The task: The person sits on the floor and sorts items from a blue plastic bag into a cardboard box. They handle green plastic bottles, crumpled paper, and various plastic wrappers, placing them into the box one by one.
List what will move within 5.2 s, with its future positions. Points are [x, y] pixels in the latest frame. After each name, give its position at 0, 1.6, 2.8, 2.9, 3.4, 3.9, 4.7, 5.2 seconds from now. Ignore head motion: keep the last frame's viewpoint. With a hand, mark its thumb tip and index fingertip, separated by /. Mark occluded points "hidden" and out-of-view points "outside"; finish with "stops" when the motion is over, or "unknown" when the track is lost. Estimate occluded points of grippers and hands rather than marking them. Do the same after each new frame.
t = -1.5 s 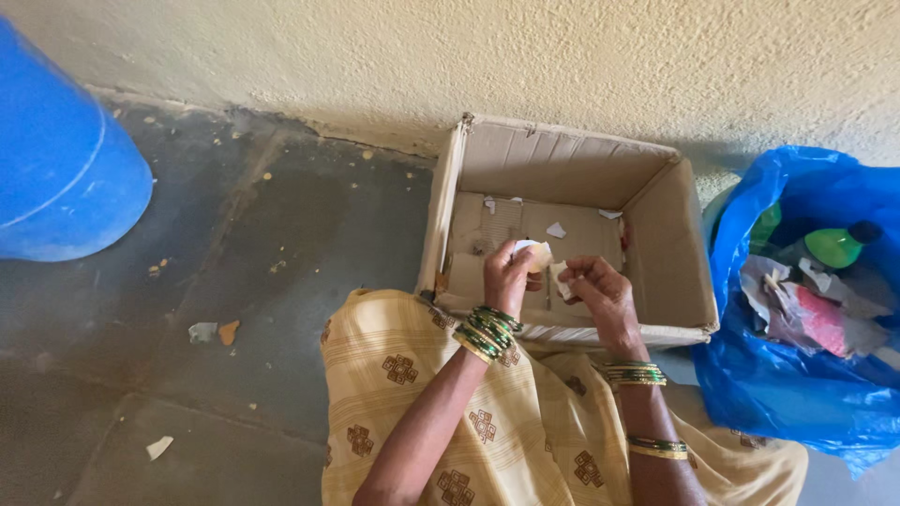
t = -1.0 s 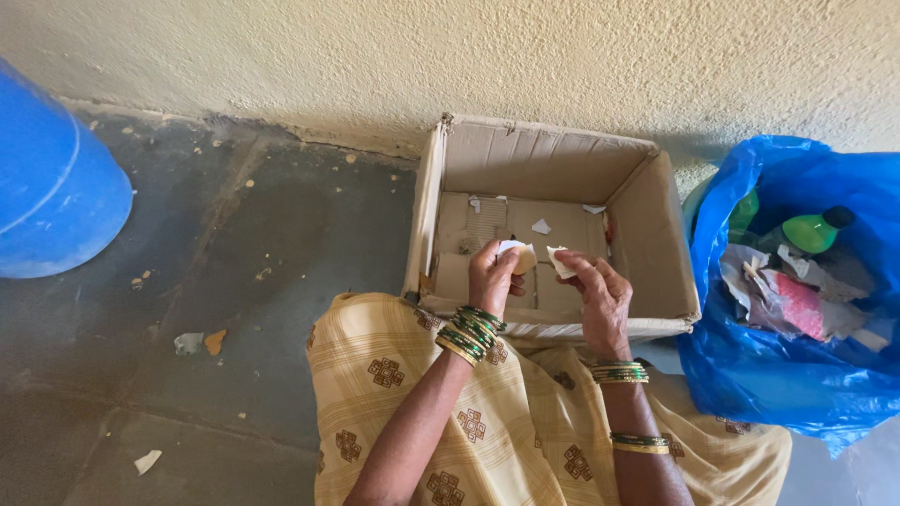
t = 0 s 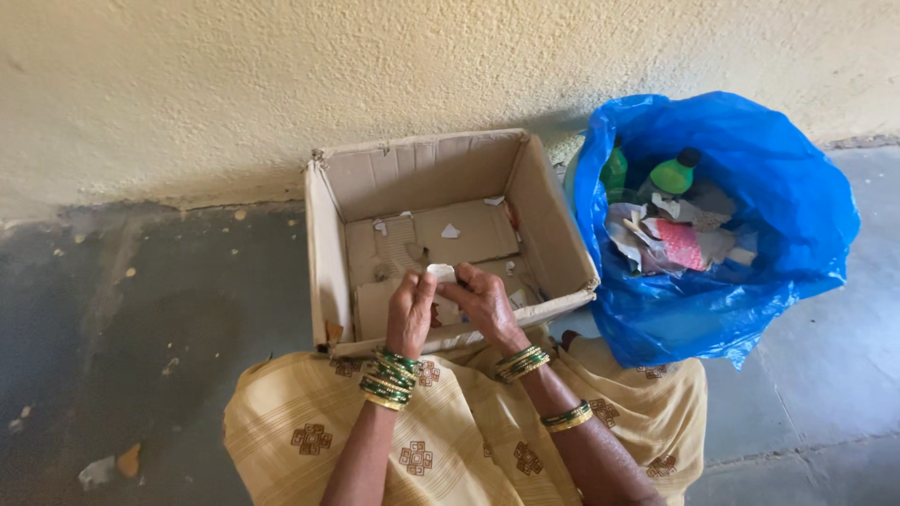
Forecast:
green plastic bottle with label: [672, 177] [595, 133] [369, 212] stops
green plastic bottle without label: [615, 171] [615, 171] [615, 171] [615, 171] [644, 145] [673, 121] [406, 198] [406, 200]
left hand: [429, 273]/[434, 284] [456, 300]/[432, 292] [448, 303]/[432, 302] [448, 304]/[430, 303] [445, 307]/[429, 306] [448, 302]/[430, 305] [452, 303]/[435, 302] [454, 304]/[437, 301]
right hand: [441, 287]/[458, 293] [587, 113]/[605, 76] [477, 150]/[473, 135] [558, 117]/[559, 105] [615, 154]/[625, 142] [708, 92]/[723, 71] [398, 165]/[404, 148] [397, 181]/[404, 142]

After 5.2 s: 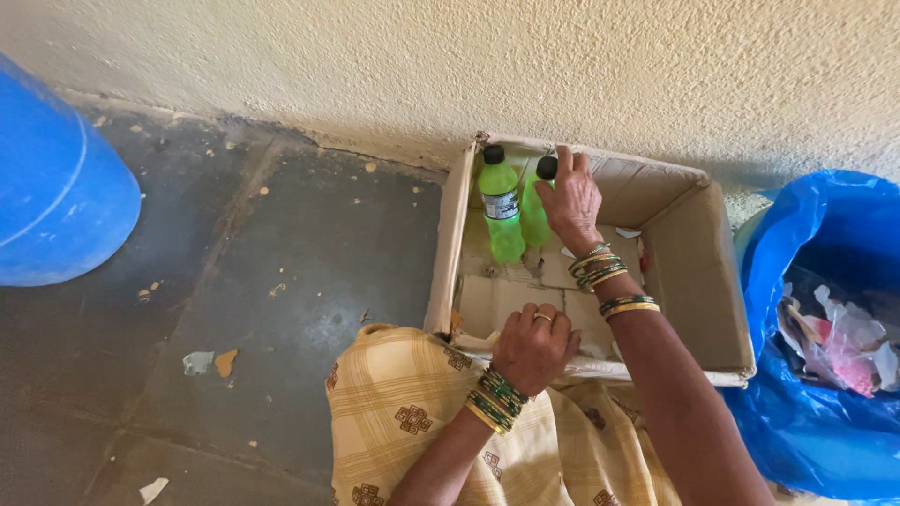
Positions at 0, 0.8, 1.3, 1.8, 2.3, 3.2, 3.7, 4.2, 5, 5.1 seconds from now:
blue plastic bag: [824, 330] [824, 330] [824, 330] [824, 330] outside outside outside outside [683, 307] [681, 304]
left hand: [577, 336]/[560, 328] [576, 334]/[559, 326] [553, 345]/[539, 329] [490, 467]/[492, 431] [563, 359]/[529, 320] [737, 277]/[730, 265] [817, 251]/[803, 242] [637, 243]/[608, 221] [539, 282]/[526, 243] [537, 282]/[525, 243]
right hand: [537, 187]/[558, 149] [541, 176]/[544, 157] [707, 225]/[733, 201] outside outside [879, 370]/[884, 367] outside outside [836, 225]/[845, 254] [807, 254]/[809, 260]

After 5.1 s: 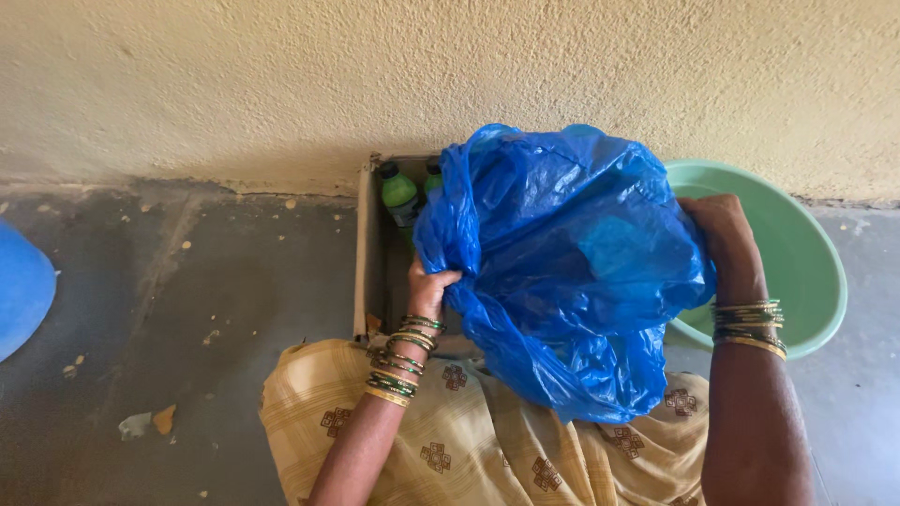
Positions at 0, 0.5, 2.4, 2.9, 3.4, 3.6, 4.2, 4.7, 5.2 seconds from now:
blue plastic bag: [565, 267] [526, 262] [770, 251] [769, 278] [803, 268] [781, 277] [789, 273] [772, 270] [761, 280]
left hand: [459, 273]/[444, 240] [422, 266]/[395, 243] [839, 208]/[837, 135] [661, 320]/[650, 293] [698, 294]/[698, 255] [678, 317]/[706, 255] [692, 331]/[697, 272] [663, 330]/[649, 308] [678, 331]/[656, 301]
right hand: [676, 209]/[680, 214] [634, 151]/[638, 153] unknown

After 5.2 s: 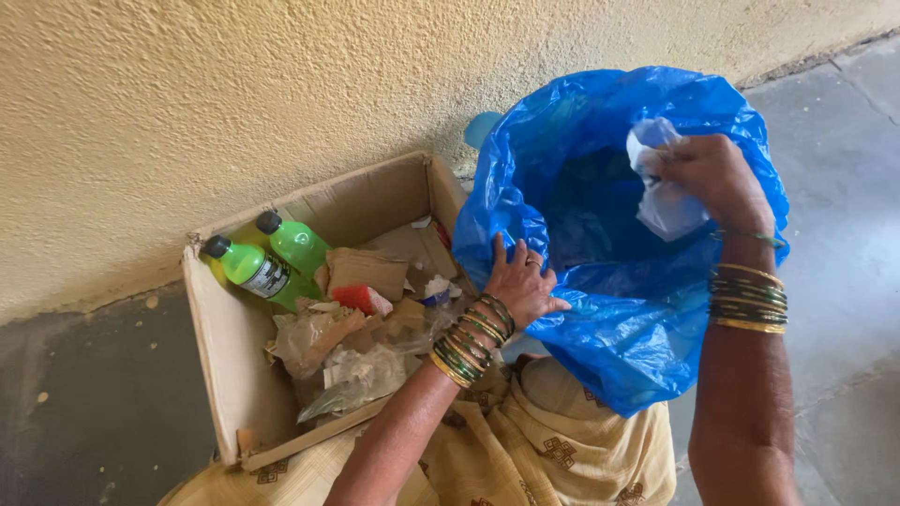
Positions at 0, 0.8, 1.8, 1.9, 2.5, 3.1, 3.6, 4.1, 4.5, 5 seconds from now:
blue plastic bag: [619, 239] [622, 230] [625, 237] [622, 237] [620, 241] [582, 258] stops
clear plastic wrapper: [664, 180] [379, 335] stops
pink plastic wrapper: hidden hidden hidden hidden hidden [445, 262] [356, 302] [344, 305] [319, 332] [533, 248]
left hand: [567, 307]/[543, 277] [557, 314]/[537, 278] [555, 322]/[542, 290] [555, 321]/[541, 289] [565, 312]/[552, 269] [357, 337]/[342, 296] [331, 326]/[329, 315] [312, 328]/[308, 321] [281, 345]/[325, 312] [234, 357]/[281, 318]
right hand: [644, 167]/[647, 164] [536, 264]/[534, 237] [630, 226]/[635, 226] [622, 225]/[620, 226] [576, 249]/[578, 247] [470, 231]/[456, 221] [389, 271]/[381, 265] [394, 285]/[384, 276] [342, 333]/[338, 313] [560, 240]/[564, 234]

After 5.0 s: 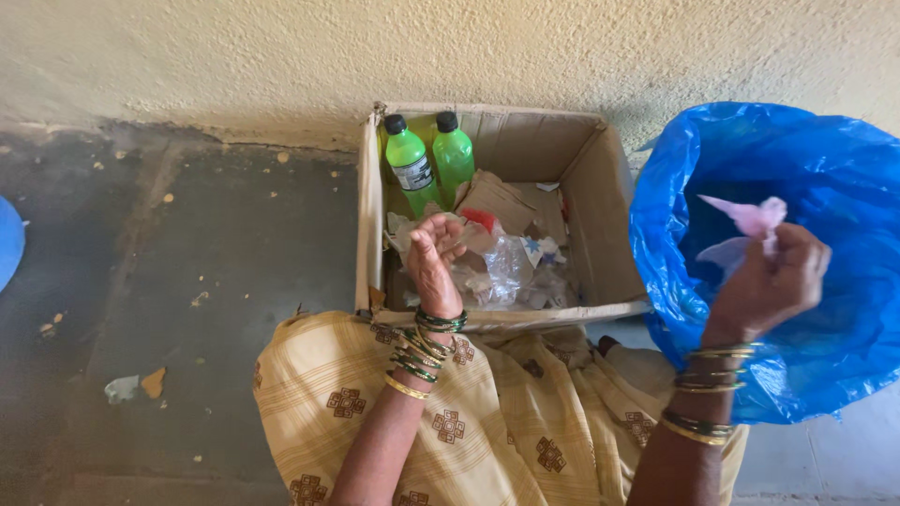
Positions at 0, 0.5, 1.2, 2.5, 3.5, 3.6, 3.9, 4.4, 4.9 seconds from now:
clear plastic wrapper: [503, 270] [503, 270] [479, 257] [511, 271] [705, 263] [730, 263] stops
pink plastic wrapper: [748, 225] [715, 263] [715, 263] [715, 263] [715, 263] hidden hidden hidden hidden
crumpled brownish translucent wrapper: [421, 248] [421, 248] [421, 248] [421, 248] hidden hidden hidden hidden [509, 249]
left hand: [412, 234]/[444, 221] [412, 234]/[422, 207] [433, 224]/[430, 207] [501, 267]/[508, 256] [405, 230]/[407, 208] [401, 235]/[400, 207] [397, 246]/[391, 211] [399, 241]/[394, 210] [449, 222]/[442, 209]
right hand: [752, 233]/[763, 227] [516, 256]/[556, 206] [482, 296]/[489, 260] [536, 266]/[525, 257] unknown

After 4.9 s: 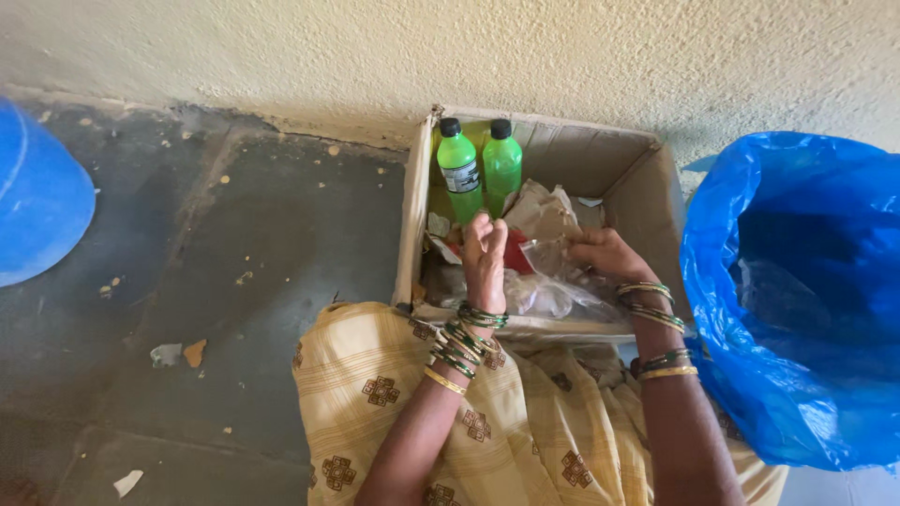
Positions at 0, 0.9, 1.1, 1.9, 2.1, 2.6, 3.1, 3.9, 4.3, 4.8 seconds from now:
crumpled brownish translucent wrapper: [551, 259] [588, 207] [606, 198] [775, 281] [775, 281] hidden hidden hidden hidden hidden
clear zip pouch: [551, 295] [573, 292] [577, 303] [578, 293] [554, 328] [627, 265] [617, 272] [865, 252] [803, 288] [803, 288]
large torn cardboard piece: hidden [541, 228] [542, 222] [527, 222] [523, 224] [522, 232] [541, 244] [538, 232] [546, 236] [621, 236]
left hand: [499, 226]/[491, 212] [527, 238]/[524, 237] [520, 234]/[520, 235] [508, 224]/[505, 226] [501, 224]/[498, 228] [500, 220]/[495, 230] [522, 233]/[521, 240] [509, 231]/[512, 229] [517, 235]/[521, 237] [511, 228]/[518, 235]
right hand: [569, 255]/[561, 247] [585, 231]/[579, 223] [598, 227]/[598, 220] [653, 258]/[663, 240] [550, 291]/[555, 270] [635, 268]/[636, 260] [640, 273]/[653, 262] [818, 285]/[852, 266] [690, 269]/[707, 252] [625, 279]/[629, 263]

